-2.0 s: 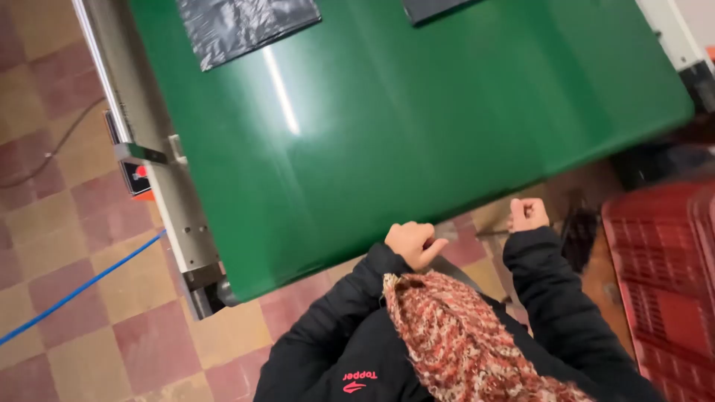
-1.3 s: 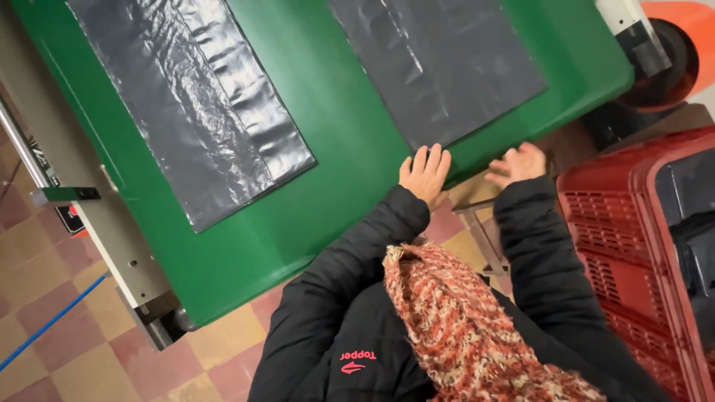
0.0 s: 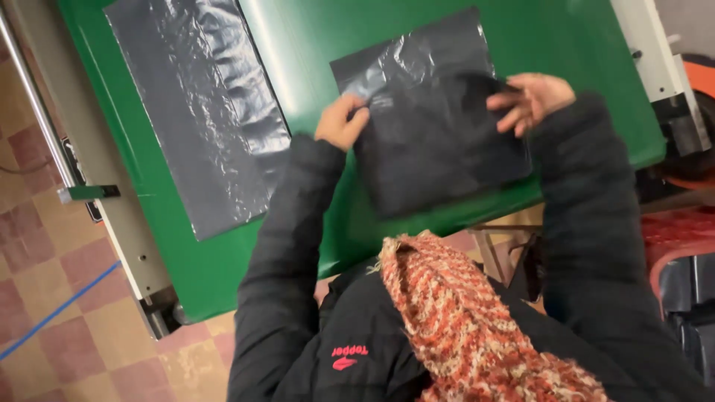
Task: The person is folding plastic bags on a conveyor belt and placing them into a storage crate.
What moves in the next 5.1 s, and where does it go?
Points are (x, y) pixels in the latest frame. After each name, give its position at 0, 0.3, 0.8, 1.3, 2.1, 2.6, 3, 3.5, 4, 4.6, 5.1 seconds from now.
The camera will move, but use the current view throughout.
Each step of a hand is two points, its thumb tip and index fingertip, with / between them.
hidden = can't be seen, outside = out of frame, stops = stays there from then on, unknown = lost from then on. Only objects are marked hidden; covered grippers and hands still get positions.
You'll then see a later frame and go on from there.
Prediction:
dark gray plastic bag: (433, 123) (436, 109) (423, 107) (423, 124) (433, 154) (416, 140) stops
dark gray plastic bag: (201, 106) (201, 106) (201, 106) (201, 106) (201, 106) (201, 106) (194, 84) (238, 113) (287, 108) (268, 104) (260, 126)
left hand: (365, 112)/(361, 109) (361, 72)/(353, 70) (382, 120)/(395, 119) (354, 138)/(346, 131) (415, 182)/(410, 187) (372, 152)/(356, 139) (285, 173)/(258, 147) (286, 205)/(278, 192) (224, 75)/(216, 69) (226, 99)/(260, 93) (242, 157)/(221, 138)
right hand: (525, 72)/(498, 79) (477, 45)/(495, 37) (460, 56)/(470, 40) (496, 134)/(494, 129) (433, 206)/(424, 191) (470, 158)/(480, 147) (309, 141)/(299, 124) (348, 180)/(337, 171) (331, 47)/(337, 37) (311, 58)/(308, 46) (327, 137)/(315, 131)

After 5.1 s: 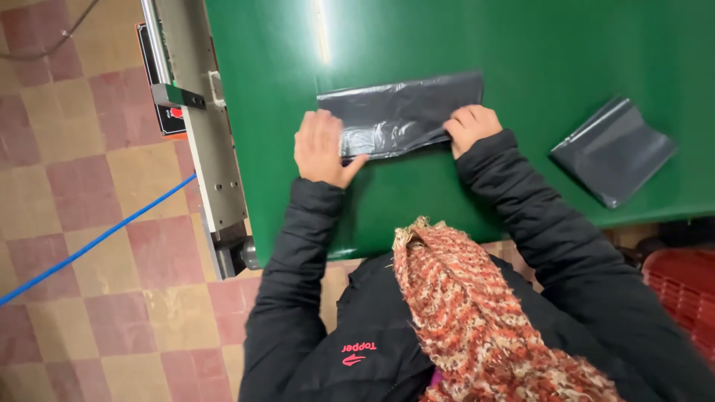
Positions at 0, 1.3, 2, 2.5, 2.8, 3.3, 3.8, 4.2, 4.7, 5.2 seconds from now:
dark gray plastic bag: (613, 152) (613, 152) (570, 153) outside (625, 250) hidden hidden hidden hidden hidden
dark gray plastic bag: (400, 115) (534, 157) (533, 132) (670, 187) (616, 241) (709, 291) hidden hidden hidden hidden
dark gray plastic bag: hidden hidden hidden hidden hidden hidden (559, 3) (559, 3) (579, 52) (645, 53)
left hand: (353, 143)/(335, 119) (499, 156)/(493, 146) (510, 126)/(500, 116) (635, 207)/(657, 191) (553, 208)/(559, 191) (518, 202)/(507, 209) (510, 198)/(491, 203) (545, 199)/(545, 175) (561, 183)/(549, 158) (539, 165)/(543, 156)
right hand: (450, 137)/(441, 128) (527, 166)/(558, 149) (547, 143)/(582, 121) outside (632, 247)/(644, 246) (706, 259)/(708, 250) (561, 167)/(563, 161) (626, 134)/(651, 127) (608, 129)/(632, 120) (691, 148)/(668, 140)

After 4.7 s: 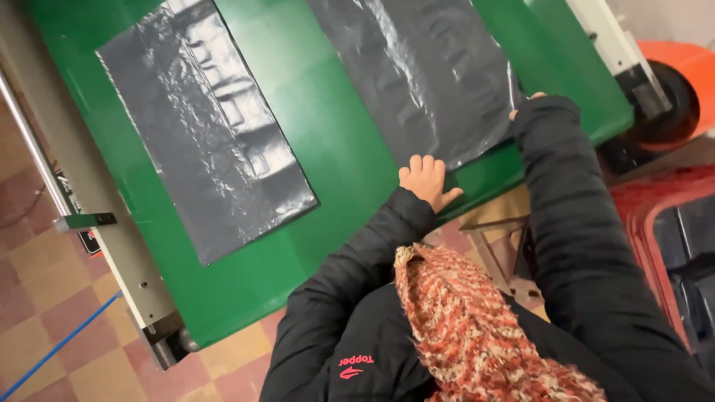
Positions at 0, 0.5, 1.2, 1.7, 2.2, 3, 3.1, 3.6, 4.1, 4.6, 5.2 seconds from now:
dark gray plastic bag: (419, 73) (422, 83) (414, 62) (403, 76) (433, 98) (436, 151) (433, 152) (383, 140) stops
dark gray plastic bag: (207, 128) (207, 128) (207, 128) (207, 128) (207, 128) (207, 128) (207, 128) (207, 128) (230, 137) (236, 151) (284, 138)
left hand: (455, 195)/(436, 174) (394, 199)/(397, 188) (335, 28)/(314, 21) (300, 102)/(350, 88) (421, 123)/(405, 91) (400, 138)/(408, 159) (405, 146)/(399, 150) (316, 227)/(286, 198) (305, 188)/(290, 175) (312, 229)/(296, 214) (201, 117)/(195, 117)
right hand: (511, 120)/(534, 106) (566, 135)/(546, 130) outside (475, 83)/(466, 79) (393, 125)/(396, 83) (457, 175)/(451, 164) (464, 163)/(458, 160) (364, 172)/(354, 170) (333, 160)/(336, 128) (333, 203)/(327, 197) (301, 57)/(309, 41)

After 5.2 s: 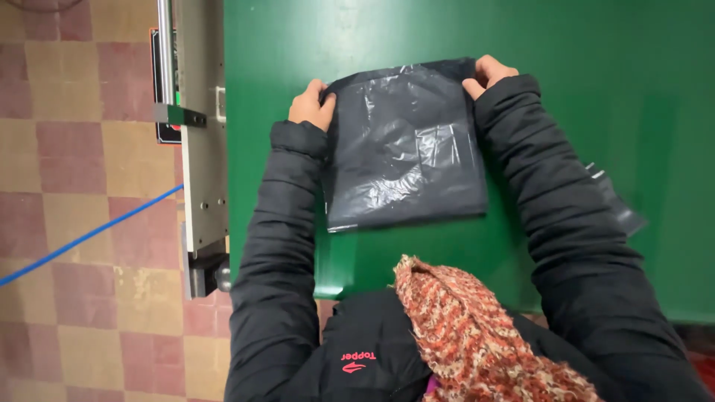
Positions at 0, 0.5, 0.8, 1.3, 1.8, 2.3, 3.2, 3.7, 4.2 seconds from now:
dark gray plastic bag: (614, 203) (614, 203) (614, 203) (614, 203) (614, 203) (614, 203) (647, 205) hidden hidden
dark gray plastic bag: (404, 147) (399, 145) (392, 174) (417, 183) (429, 183) (470, 194) (512, 167) hidden hidden
left hand: (334, 94)/(326, 92) (348, 133)/(370, 131) (304, 161)/(337, 157) (381, 224)/(378, 220) (406, 167)/(389, 156) (444, 176)/(448, 163) (510, 161)/(509, 152) (574, 249)/(591, 237) (504, 256)/(508, 242)
right hand: (465, 81)/(479, 69) (441, 101)/(445, 85) (449, 182)/(444, 182) (395, 239)/(382, 222) (430, 205)/(432, 196) (467, 200)/(491, 184) (532, 173)/(584, 132) unknown

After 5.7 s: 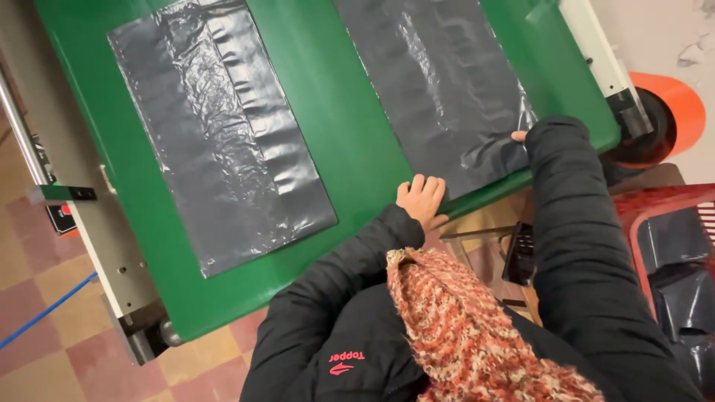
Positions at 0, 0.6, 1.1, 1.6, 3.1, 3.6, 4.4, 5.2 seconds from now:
dark gray plastic bag: (438, 84) (429, 109) (399, 64) (389, 49) (428, 126) (412, 148) stops
dark gray plastic bag: (221, 134) (221, 134) (221, 134) (221, 134) (221, 134) (221, 134) (263, 141) (284, 120)
left hand: (445, 219)/(441, 179) (405, 213)/(406, 202) (325, 33)/(315, 31) (340, 53)/(355, 53) (395, 146)/(391, 153) (375, 148)/(356, 142) (295, 236)/(288, 226) (191, 83)/(174, 78)
right hand: (516, 133)/(547, 117) (562, 150)/(559, 129) outside/(452, 1) (425, 12)/outside (433, 170)/(426, 159) (447, 156)/(448, 149) (343, 202)/(337, 197) (289, 55)/(289, 27)

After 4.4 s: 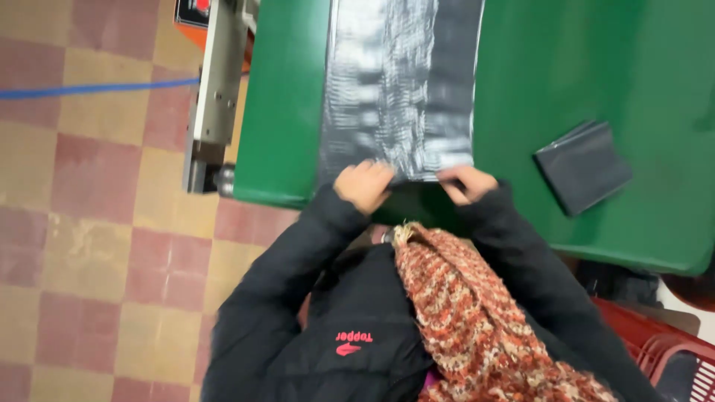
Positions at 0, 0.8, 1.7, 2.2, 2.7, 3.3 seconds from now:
dark gray plastic bag: (582, 168) (582, 168) (582, 168) (582, 168) (582, 168) (549, 169)
dark gray plastic bag: (402, 84) (414, 84) (388, 105) (406, 133) (417, 133) (505, 158)
left hand: (385, 191)/(385, 178) outside (347, 133)/(347, 108) (380, 116)/(381, 133) (411, 114)/(406, 102) (506, 137)/(494, 128)
right hand: (443, 182)/(441, 174) (467, 17)/outside (424, 130)/(421, 122) (397, 170)/(393, 155) (427, 154)/(431, 151) (533, 170)/(570, 163)

